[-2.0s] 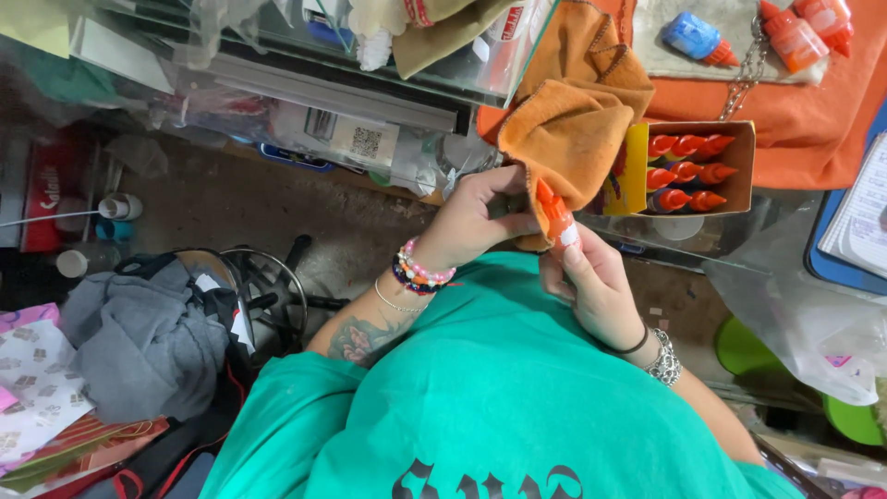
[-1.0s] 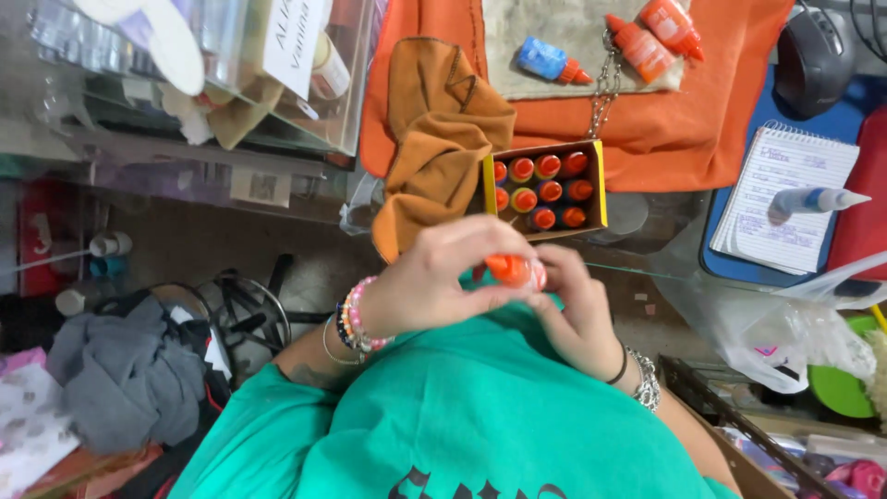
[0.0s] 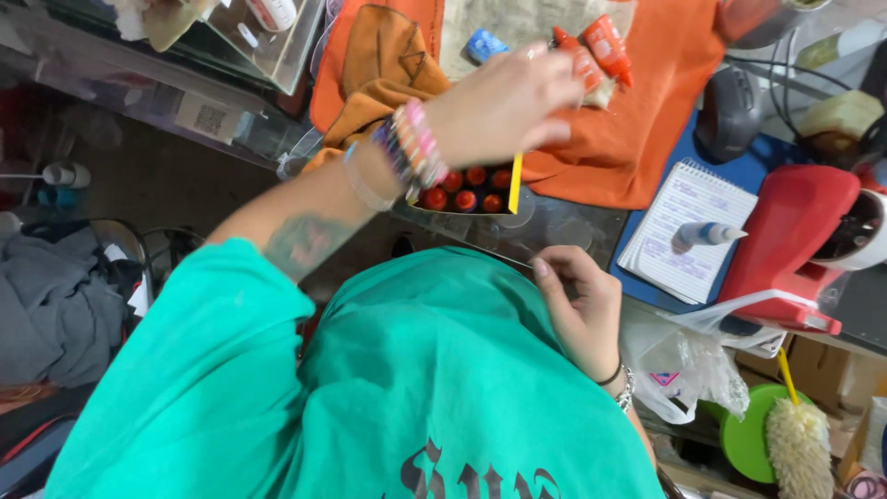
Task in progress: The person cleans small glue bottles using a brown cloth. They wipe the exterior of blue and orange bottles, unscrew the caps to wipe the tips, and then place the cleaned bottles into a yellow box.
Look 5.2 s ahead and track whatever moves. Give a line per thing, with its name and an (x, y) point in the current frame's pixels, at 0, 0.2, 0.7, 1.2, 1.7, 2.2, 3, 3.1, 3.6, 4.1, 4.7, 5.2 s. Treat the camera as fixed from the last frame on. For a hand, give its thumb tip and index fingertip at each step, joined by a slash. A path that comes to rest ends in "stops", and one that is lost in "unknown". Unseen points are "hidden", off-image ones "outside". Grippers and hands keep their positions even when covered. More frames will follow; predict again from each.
brown cloth: (381, 83) (381, 83) (381, 83) (381, 83) (381, 83) (359, 131) (393, 138) (377, 137) (344, 126) (376, 153) (396, 172) (406, 161)
orange glue bottle: (582, 64) (592, 77) (555, 73) (453, 216) (384, 235) (386, 228) (464, 239) (475, 235) (378, 89) (334, 60) (384, 63) (360, 94)
left hand: (569, 135)/(563, 107) (598, 62)/(586, 57) (546, 99)/(540, 51) (421, 223)/(447, 205) (335, 226)/(299, 223) (296, 173)/(321, 240) (416, 73)/(412, 72) (380, 80)/(377, 63) (336, 114)/(300, 9) (342, 105)/(321, 40) (380, 129)/(377, 43) (353, 127)/(379, 81)
right hand: (539, 261)/(534, 266) (542, 269)/(538, 273) (552, 258)/(546, 262) (449, 246)/(458, 204) (374, 270)/(387, 244) (369, 253)/(388, 234) (442, 258)/(457, 249) (453, 254)/(471, 245) (352, 131)/(383, 116) (391, 139)/(394, 111) (399, 127)/(397, 114) (387, 181)/(386, 175)

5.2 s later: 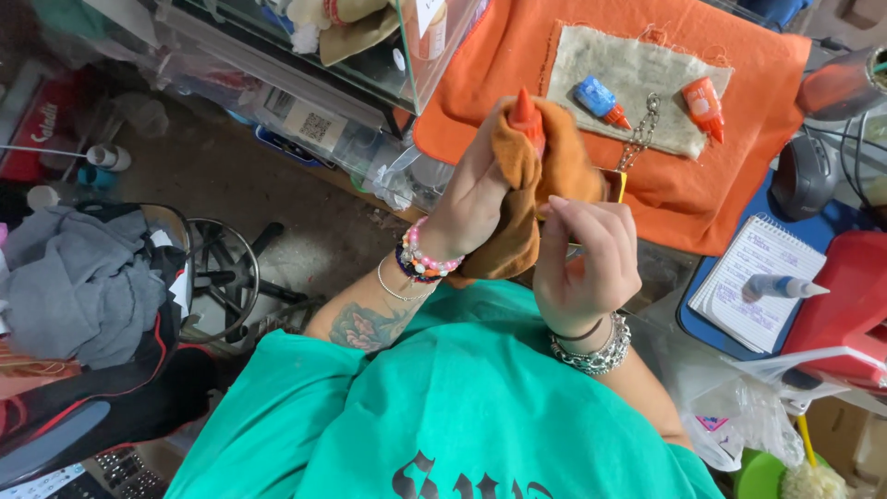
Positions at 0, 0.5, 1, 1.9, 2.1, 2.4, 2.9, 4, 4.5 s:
brown cloth: (534, 187) (540, 193) (541, 213) (523, 185) (518, 162) (559, 75) (517, 153) (498, 167) (498, 167)
orange glue bottle: (525, 125) (568, 161) (573, 191) (668, 177) (620, 184) (621, 184) (555, 170) (589, 181) (630, 208)
left hand: (516, 153)/(542, 115) (556, 177)/(579, 129) (571, 198)/(583, 150) (520, 150)/(552, 112) (512, 114)/(539, 74) (535, 52)/(564, 23) (525, 148)/(526, 105) (476, 126)/(510, 81) (581, 201)/(591, 182)
right hand: (549, 205)/(553, 200) (567, 205)/(563, 201) (590, 229)/(585, 203) (668, 213)/(677, 206) (647, 199)/(588, 196) (627, 201)/(592, 171) (562, 184)/(582, 154) (588, 206)/(627, 183) (641, 230)/(699, 200)

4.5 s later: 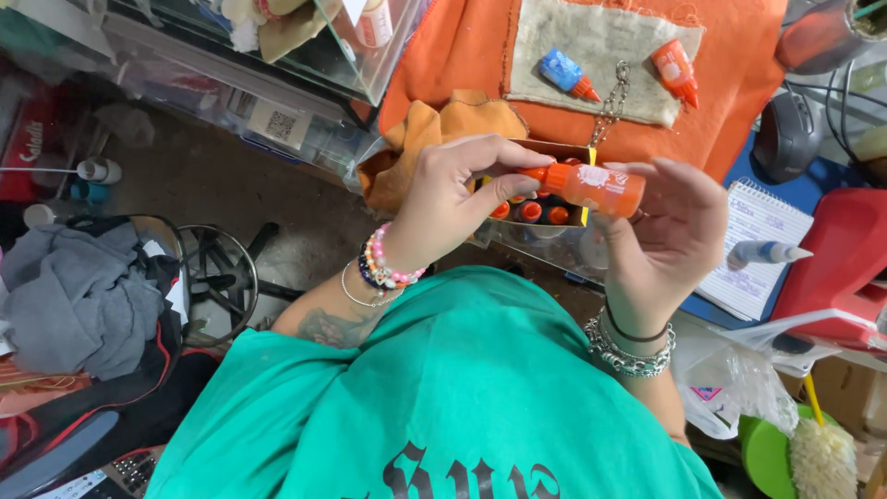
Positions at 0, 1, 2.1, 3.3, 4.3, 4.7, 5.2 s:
orange glue bottle: (589, 186) (662, 285) (638, 189) (640, 317) (613, 216) (622, 209) (602, 184)
left hand: (538, 182)/(548, 162) (623, 335)/(662, 229) (650, 143)/(656, 205) (567, 110)/(595, 158) (630, 227)/(632, 195) (612, 239)/(608, 189) (581, 197)/(619, 197)
right hand: (602, 208)/(660, 172) (788, 268)/(784, 161) (634, 218)/(616, 177) (638, 312)/(630, 286) (599, 242)/(615, 226) (659, 232)/(676, 212) (655, 229)/(648, 214)

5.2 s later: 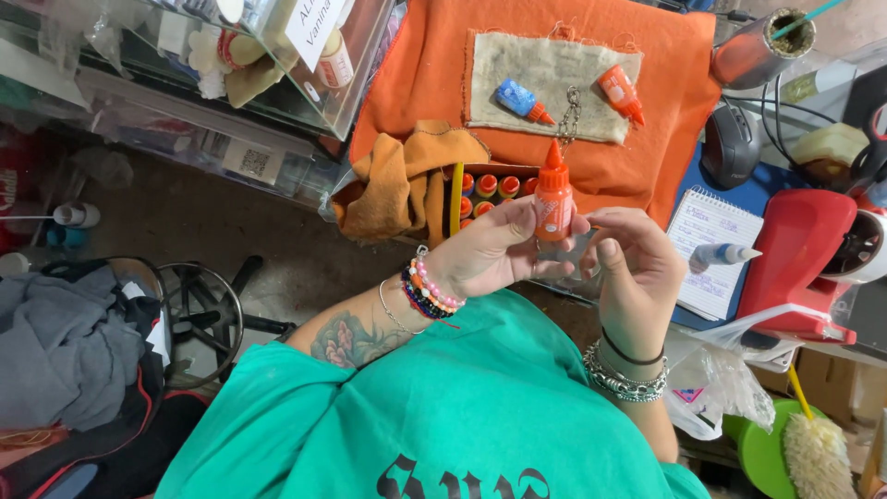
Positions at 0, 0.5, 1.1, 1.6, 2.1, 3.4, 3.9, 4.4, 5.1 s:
orange glue bottle: (553, 197) (523, 174) (528, 222) (533, 220) (545, 209) (543, 212) (510, 217) hidden hidden
orange glue bottle: (621, 93) (621, 93) (621, 93) (621, 93) (621, 93) (621, 93) (621, 93) (620, 85) (566, 185)
left hand: (534, 211)/(571, 208) (511, 192)/(523, 169) (522, 240)/(531, 184) (481, 225)/(475, 220) (485, 224)/(479, 234) (496, 209)/(493, 219) (504, 194)/(483, 211) (473, 208)/(472, 191) (549, 207)/(560, 151)
right hand: (604, 236)/(598, 223) (614, 240)/(605, 231) (531, 234)/(560, 198) (519, 228)/(534, 203) (535, 211)/(550, 195) (540, 207)/(558, 184) (515, 209)/(519, 228) (611, 108)/(634, 84) (581, 189)/(606, 187)

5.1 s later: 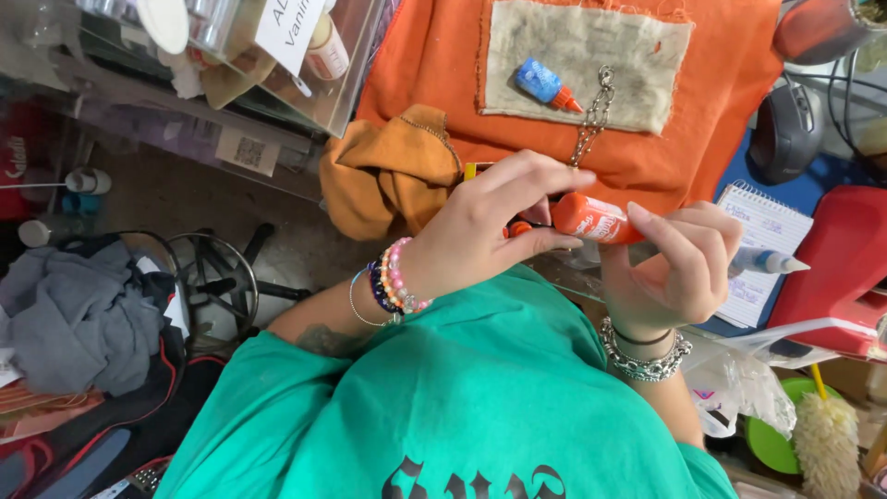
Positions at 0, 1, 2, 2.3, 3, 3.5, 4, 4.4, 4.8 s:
brown cloth: (388, 169) (388, 169) (388, 169) (388, 169) (388, 169) (385, 176) (396, 169) (394, 170) (374, 183)
orange glue bottle: (596, 219) (515, 193) hidden hidden (508, 200) stops
blue glue bottle with orange cap: (545, 85) (545, 85) (546, 206) (538, 229) (433, 262) (368, 241) (365, 237) (365, 231) (389, 224)
left hand: (574, 240)/(591, 183) (492, 203)/(500, 186) (541, 227)/(556, 192) (544, 248)/(550, 198) (345, 224)/(350, 220) (349, 217)/(354, 230) (360, 223)/(333, 174) (363, 222)/(363, 239) (363, 241)/(369, 242)
right hand: (612, 215)/(641, 216) (578, 223)/(586, 212) (590, 222)/(601, 190) (569, 231)/(598, 196) (437, 291)/(455, 232) (373, 264)/(387, 222) (365, 258)/(381, 222) (368, 255)/(380, 223) (387, 248)/(406, 217)

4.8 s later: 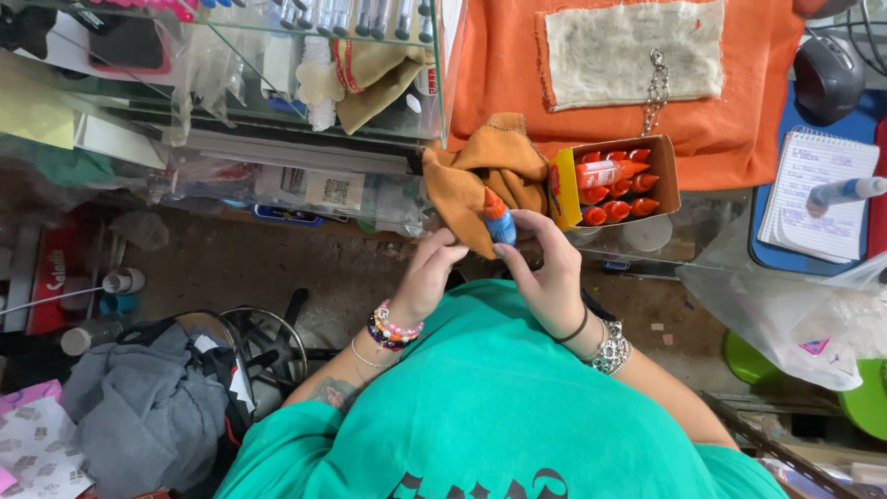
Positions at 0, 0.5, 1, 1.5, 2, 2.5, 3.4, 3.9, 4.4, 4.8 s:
brown cloth: (485, 180) (493, 187) (490, 190) (484, 185) (489, 187) (494, 195) (489, 205) (488, 207) (491, 186) (490, 186)
blue glue bottle with orange cap: (499, 219) (482, 216) (472, 223) (476, 222) (482, 226) (514, 243) (511, 265) (500, 267) (611, 244) (608, 257)
left hand: (478, 239)/(481, 241) (494, 235)/(482, 211) (495, 234)/(483, 223) (472, 220)/(461, 200) (463, 211)/(470, 213) (490, 244)/(481, 231) (488, 249)/(484, 241) (480, 248)/(471, 243) (496, 212)/(487, 159) (483, 203)/(490, 184)
right hand: (498, 244)/(513, 210) (494, 254)/(492, 218) (495, 258)/(504, 237) (521, 224)/(511, 209) (544, 249)/(571, 211) (630, 319)/(626, 306) (516, 272)/(509, 246) (506, 277)/(500, 251) (625, 257)/(584, 237) (613, 269)/(578, 250)

